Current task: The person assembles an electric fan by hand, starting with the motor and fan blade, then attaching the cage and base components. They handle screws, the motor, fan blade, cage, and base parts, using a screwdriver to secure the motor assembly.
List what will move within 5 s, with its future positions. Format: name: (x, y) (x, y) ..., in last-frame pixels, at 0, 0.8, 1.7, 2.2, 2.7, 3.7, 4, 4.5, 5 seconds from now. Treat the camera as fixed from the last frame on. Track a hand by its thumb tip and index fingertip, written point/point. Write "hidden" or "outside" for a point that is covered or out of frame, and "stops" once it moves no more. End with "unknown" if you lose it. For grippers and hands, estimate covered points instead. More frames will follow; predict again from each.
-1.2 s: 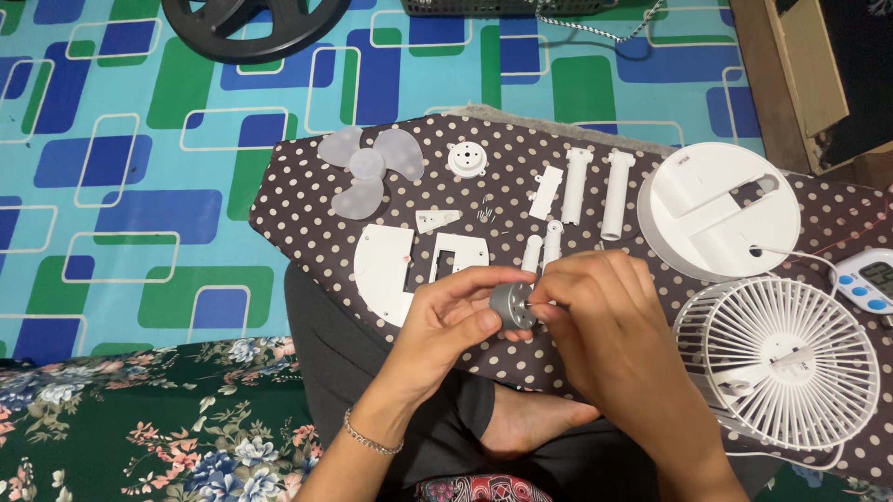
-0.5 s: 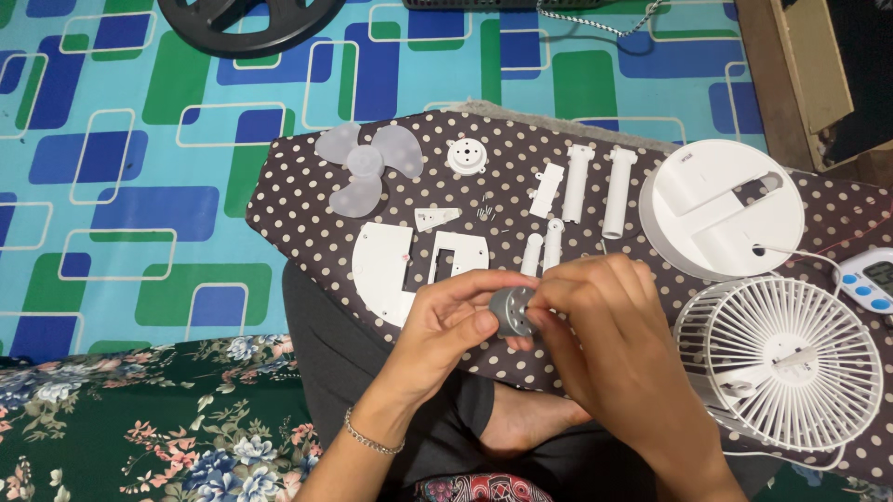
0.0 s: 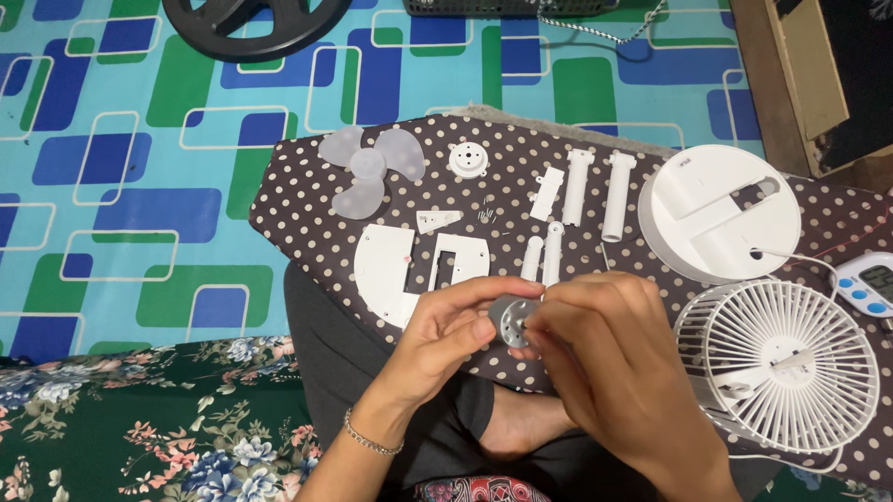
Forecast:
small grey metal motor: (512, 321) (508, 318) (509, 318) (507, 320) (506, 318) (517, 287) (528, 278) (533, 275) (532, 272)
left hand: (489, 320)/(529, 291) (486, 320)/(526, 288) (487, 317)/(529, 288) (483, 312)/(534, 291) (484, 314)/(530, 287) (471, 283)/(478, 260) (405, 278)/(434, 257) (460, 310)/(470, 290) (480, 323)/(494, 296)
right hand: (532, 334)/(542, 317) (526, 341)/(542, 313) (532, 333)/(535, 312) (530, 331)/(534, 317) (523, 332)/(532, 321) (537, 289)/(546, 287) (550, 277)/(558, 273) stops

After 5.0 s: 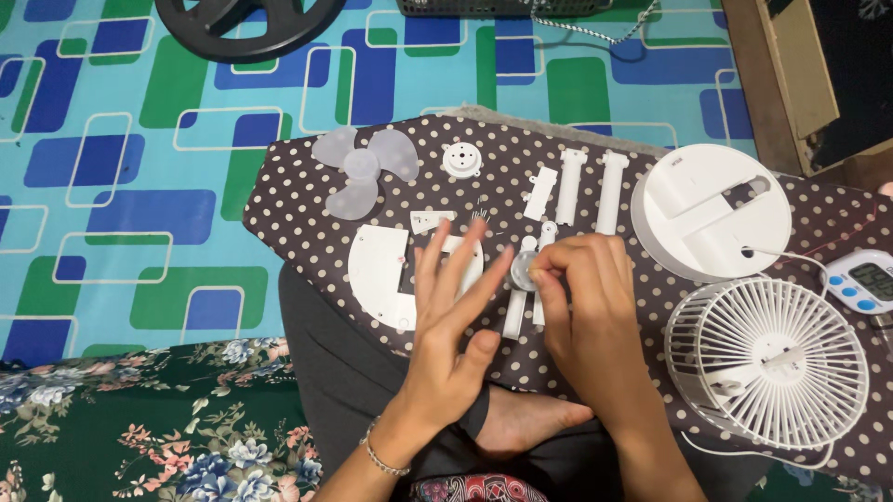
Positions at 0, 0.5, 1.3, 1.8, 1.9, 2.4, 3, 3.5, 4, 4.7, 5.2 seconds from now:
small grey metal motor: (526, 271) (527, 272) (518, 273) (501, 277) (497, 275) (430, 239) (426, 209) (414, 196) (499, 225) (573, 251) (612, 259)
round white motor housing cap: (462, 159) (462, 159) (462, 159) (462, 159) (462, 159) (462, 159) (462, 159) (475, 174) (534, 228) (572, 248) (600, 257)
left hand: (476, 322)/(489, 295) (436, 323)/(451, 348) (479, 309)/(474, 269) (488, 291)/(498, 254) (487, 291)/(493, 254) (420, 255)/(423, 228) (429, 232)/(417, 193) (418, 219)/(408, 176) (496, 249)/(487, 209) (579, 279)/(598, 237) (602, 284)/(619, 239)
right hand: (539, 271)/(546, 269) (538, 269)/(546, 265) (532, 275)/(541, 273) (522, 283)/(516, 267) (517, 281)/(519, 272) (472, 250)/(475, 215) (457, 179)/(460, 133) (476, 175)/(471, 143) (555, 226)/(524, 207) (602, 260)/(578, 236) (644, 264)/(608, 246)

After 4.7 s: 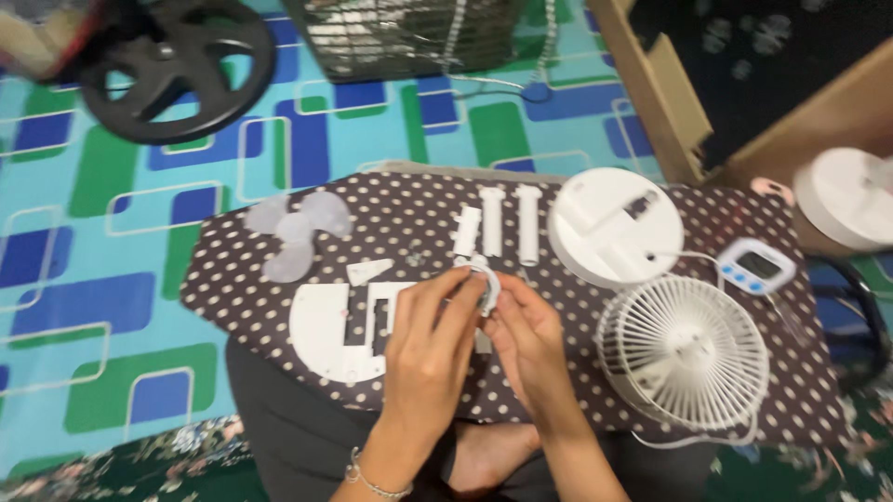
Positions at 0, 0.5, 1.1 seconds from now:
small grey metal motor: (472, 291) (504, 294) (472, 305)
round white motor housing cap: (477, 287) (502, 292) (472, 301)
left hand: (473, 317)/(478, 279) (495, 318)/(499, 278) (465, 316)/(460, 281)
right hand: (504, 294)/(483, 276) (535, 294)/(505, 282) (483, 328)/(478, 281)

